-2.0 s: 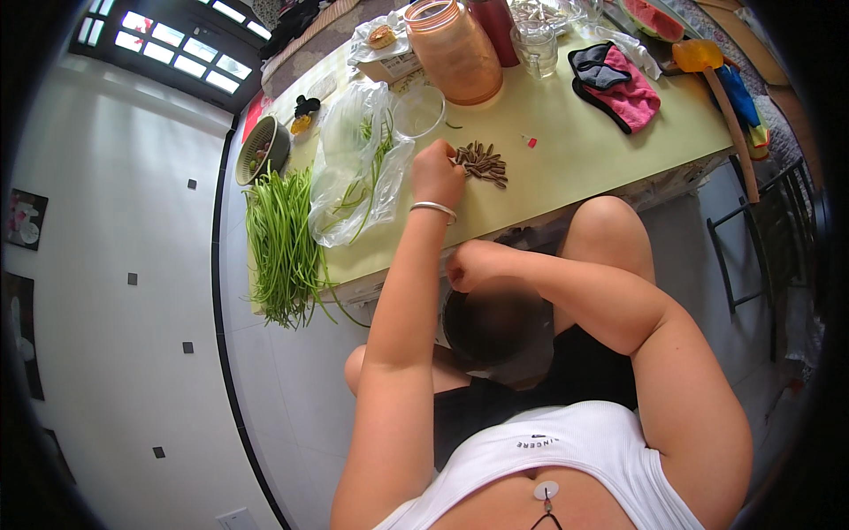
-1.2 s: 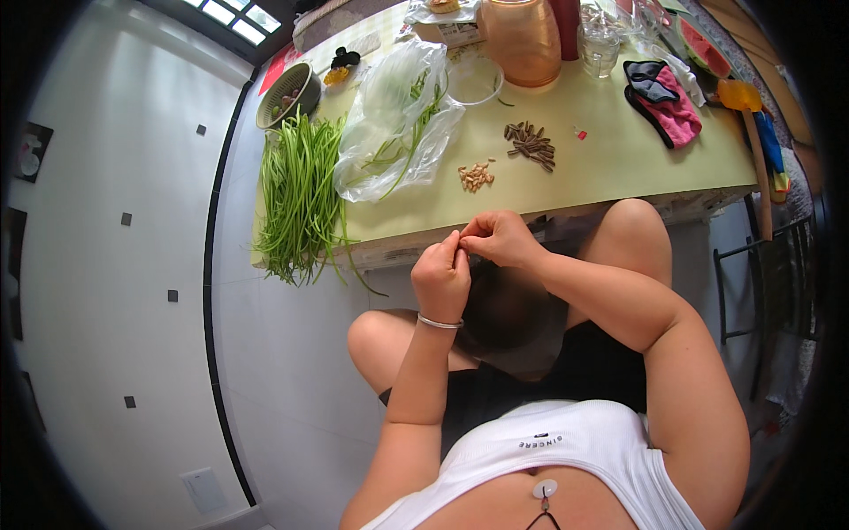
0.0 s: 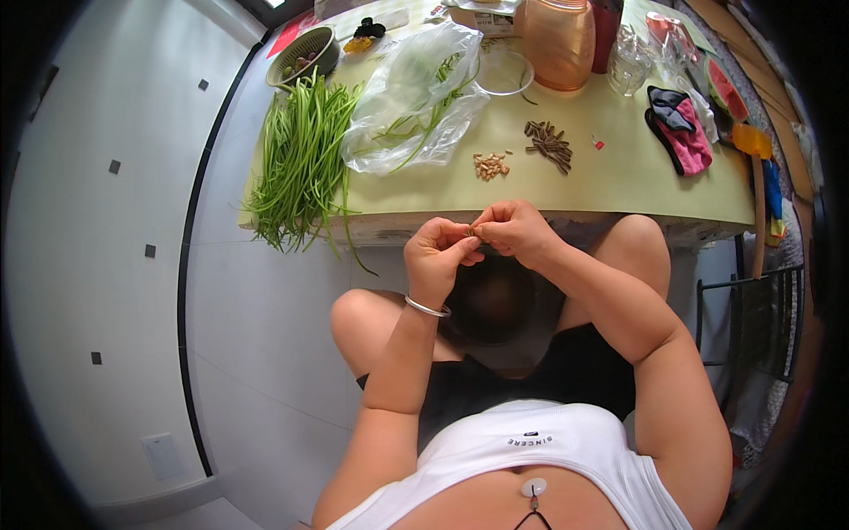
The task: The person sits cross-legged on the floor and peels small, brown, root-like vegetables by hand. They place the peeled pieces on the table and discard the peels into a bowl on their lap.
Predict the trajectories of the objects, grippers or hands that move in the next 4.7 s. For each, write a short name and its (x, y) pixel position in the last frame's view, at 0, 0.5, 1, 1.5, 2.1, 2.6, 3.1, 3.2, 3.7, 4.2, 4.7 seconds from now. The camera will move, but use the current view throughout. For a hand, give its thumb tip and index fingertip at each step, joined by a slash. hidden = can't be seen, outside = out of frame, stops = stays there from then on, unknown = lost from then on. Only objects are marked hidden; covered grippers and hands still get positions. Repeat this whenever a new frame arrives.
small brown sunflower seed: (472, 232) (478, 242) (469, 255) hidden hidden hidden hidden hidden hidden hidden hidden
small brown sunflower seed: hidden hidden hidden hidden hidden (477, 221) (474, 230) (473, 230) (479, 236) (481, 245) (477, 256)
left hand: (473, 237)/(466, 229) (469, 237)/(465, 232) (461, 251)/(461, 251) (483, 168)/(481, 163) (516, 150)/(514, 148) (472, 229)/(475, 215) (471, 239)/(474, 228) (470, 240)/(474, 229) (475, 240)/(474, 231) (472, 240)/(472, 236) (473, 250)/(475, 251)
right hand: (476, 231)/(476, 232) (482, 237)/(479, 235) (480, 275)/(477, 270) (484, 280)/(485, 275) (491, 248)/(489, 245) (477, 225)/(480, 228) (472, 231)/(478, 234) (470, 232)/(478, 235) (480, 234)/(484, 235) (484, 241)/(485, 241) (478, 266)/(481, 264)

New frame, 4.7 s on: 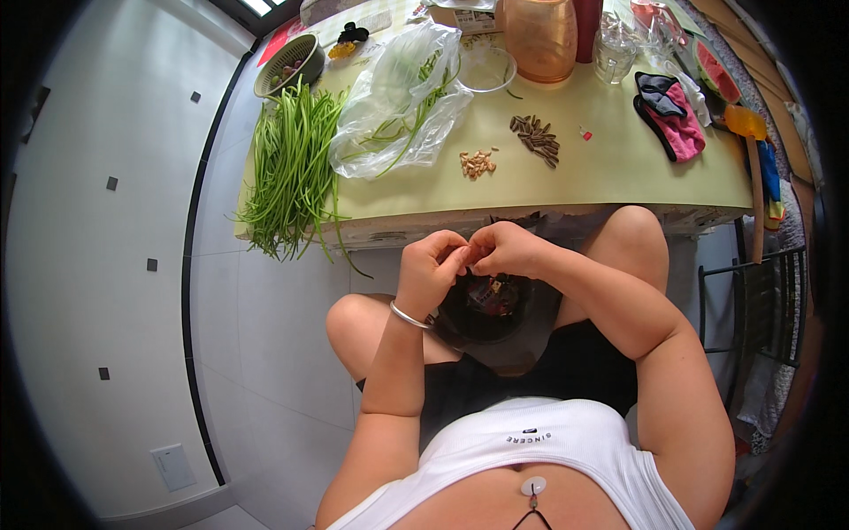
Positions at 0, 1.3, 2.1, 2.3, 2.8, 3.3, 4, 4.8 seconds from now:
left hand: (464, 249)/(466, 250) (484, 267)/(477, 261) (456, 235)/(458, 220) (458, 237)/(459, 225) (462, 243)/(463, 233) (462, 236)/(459, 224) (466, 241)/(468, 231) (477, 278)/(472, 269)
right hand: (470, 264)/(473, 263) (528, 145)/(533, 141) (461, 228)/(465, 231) (462, 230)/(465, 234) (465, 232)/(470, 234) (468, 225)/(472, 231) (472, 235)/(474, 236) (539, 138)/(542, 126)

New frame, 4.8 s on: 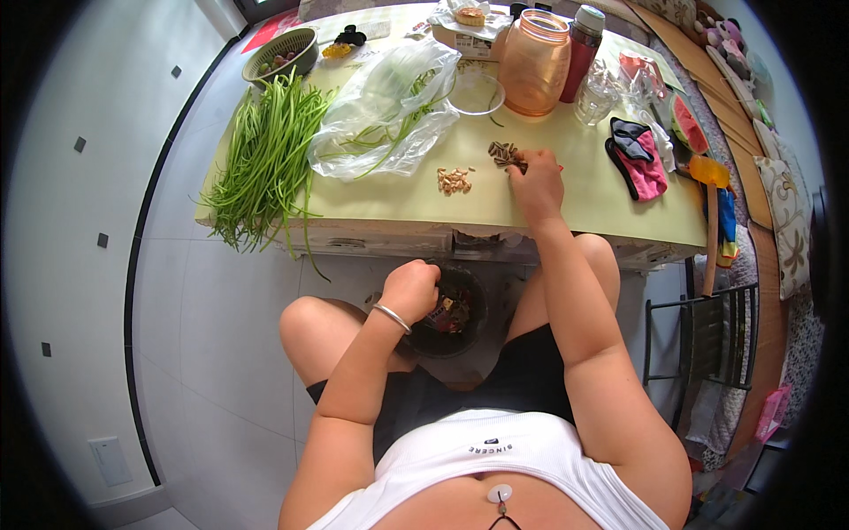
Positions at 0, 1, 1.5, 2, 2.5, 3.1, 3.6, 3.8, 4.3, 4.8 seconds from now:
small brown sunflower seed: hidden (437, 242) (424, 239) (425, 241) (429, 238) (433, 242) (432, 245) (432, 244) (433, 274) hidden
left hand: (437, 291)/(432, 283) (430, 244)/(428, 233) (415, 233)/(416, 225) (420, 241)/(420, 233) (422, 246)/(427, 233) (429, 249)/(430, 240) (431, 248)/(429, 239) (428, 247)/(429, 239) (418, 247)/(417, 244) (422, 246)/(423, 243)
right hand: (513, 166)/(517, 155) (440, 247)/(440, 244) (440, 235)/(441, 240) (432, 242)/(431, 246) (430, 241)/(433, 243) (434, 247)/(439, 249) (436, 242)/(439, 245) (436, 243)/(439, 245) (437, 267)/(437, 265) (434, 245)/(435, 247)

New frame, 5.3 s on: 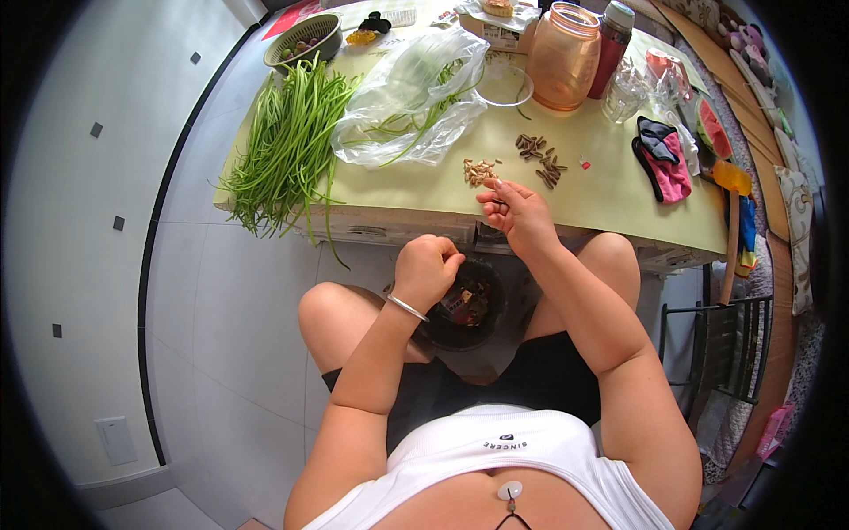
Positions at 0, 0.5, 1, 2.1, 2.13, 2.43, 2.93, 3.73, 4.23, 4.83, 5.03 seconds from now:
small brown sunflower seed: hidden (467, 223) (457, 229) (457, 233) (458, 233) (458, 235) (456, 252) hidden hidden hidden hidden
small brown sunflower seed: hidden hidden hidden hidden hidden hidden hidden hidden (518, 154) (461, 215) (462, 219)
left hand: (455, 254)/(454, 248) (458, 237)/(461, 221) (450, 233)/(453, 223) (456, 241)/(452, 224) (456, 240)/(452, 225) (451, 236)/(448, 228) (447, 253)/(449, 251) (459, 191)/(461, 185) (468, 210)/(471, 197) (456, 221)/(459, 208) (457, 227)/(460, 214)
right hand: (499, 181)/(482, 184) (488, 193)/(453, 213) (458, 230)/(459, 235) (460, 232)/(462, 234) (460, 232)/(462, 234) (462, 231)/(463, 234) (467, 265)/(472, 263) (544, 173)/(545, 169) (523, 161)/(524, 158) (467, 222)/(469, 219) (464, 219)/(464, 223)

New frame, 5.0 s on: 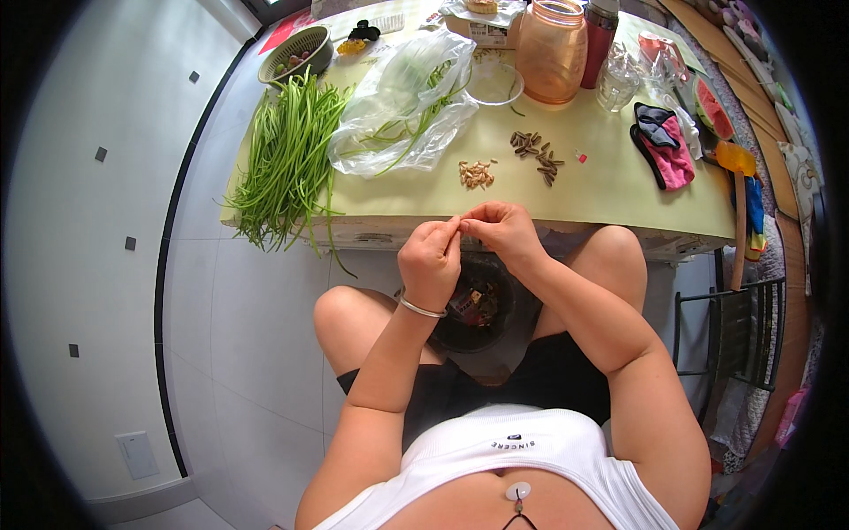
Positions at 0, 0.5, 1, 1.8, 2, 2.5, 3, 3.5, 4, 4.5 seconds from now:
small brown sunflower seed: (460, 221) (459, 229) (456, 233) (475, 284) hidden hidden hidden hidden hidden hidden
small brown sunflower seed: hidden hidden hidden hidden hidden hidden hidden (491, 193) (457, 221) (457, 235)
left hand: (455, 230)/(457, 217) (461, 235)/(459, 221) (453, 238)/(450, 227) (448, 278)/(449, 275) (448, 259)/(448, 255) (466, 209)/(468, 200) (479, 239)/(482, 234) (472, 226)/(473, 215) (451, 227)/(452, 215) (455, 241)/(456, 230)
right hand: (462, 221)/(463, 225) (465, 229)/(468, 231) (462, 232)/(465, 233) (477, 271)/(469, 271) (489, 251)/(481, 251) (553, 177)/(557, 173) (557, 176)/(559, 172) (500, 197)/(498, 194) (460, 226)/(459, 227) (460, 235)/(461, 237)

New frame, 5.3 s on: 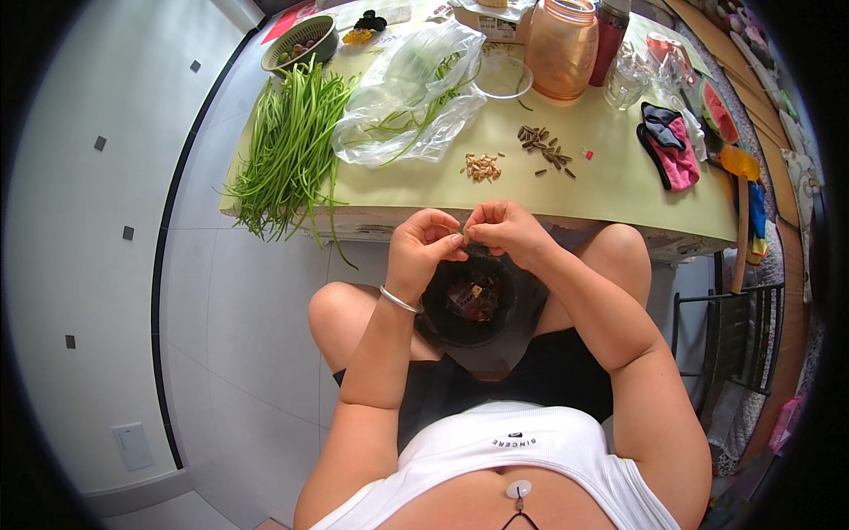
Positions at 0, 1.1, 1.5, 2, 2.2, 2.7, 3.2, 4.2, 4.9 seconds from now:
small brown sunflower seed: (540, 172) (538, 171) (491, 210) (470, 213) (470, 217) (466, 223) (466, 226) hidden hidden
left hand: (459, 236)/(457, 232) (458, 193)/(459, 176) (480, 216)/(486, 200) (463, 221)/(466, 209) (463, 224)/(466, 211) (460, 230)/(460, 218) (461, 232)/(462, 221) (448, 226)/(447, 226) (428, 157)/(435, 142)
right hand: (469, 234)/(470, 234) (543, 170)/(546, 170) (496, 212)/(495, 208) (472, 214)/(471, 217) (471, 220)/(468, 219) (468, 224)/(472, 227) (467, 225)/(471, 228) (474, 279)/(464, 278) (541, 169)/(538, 167)

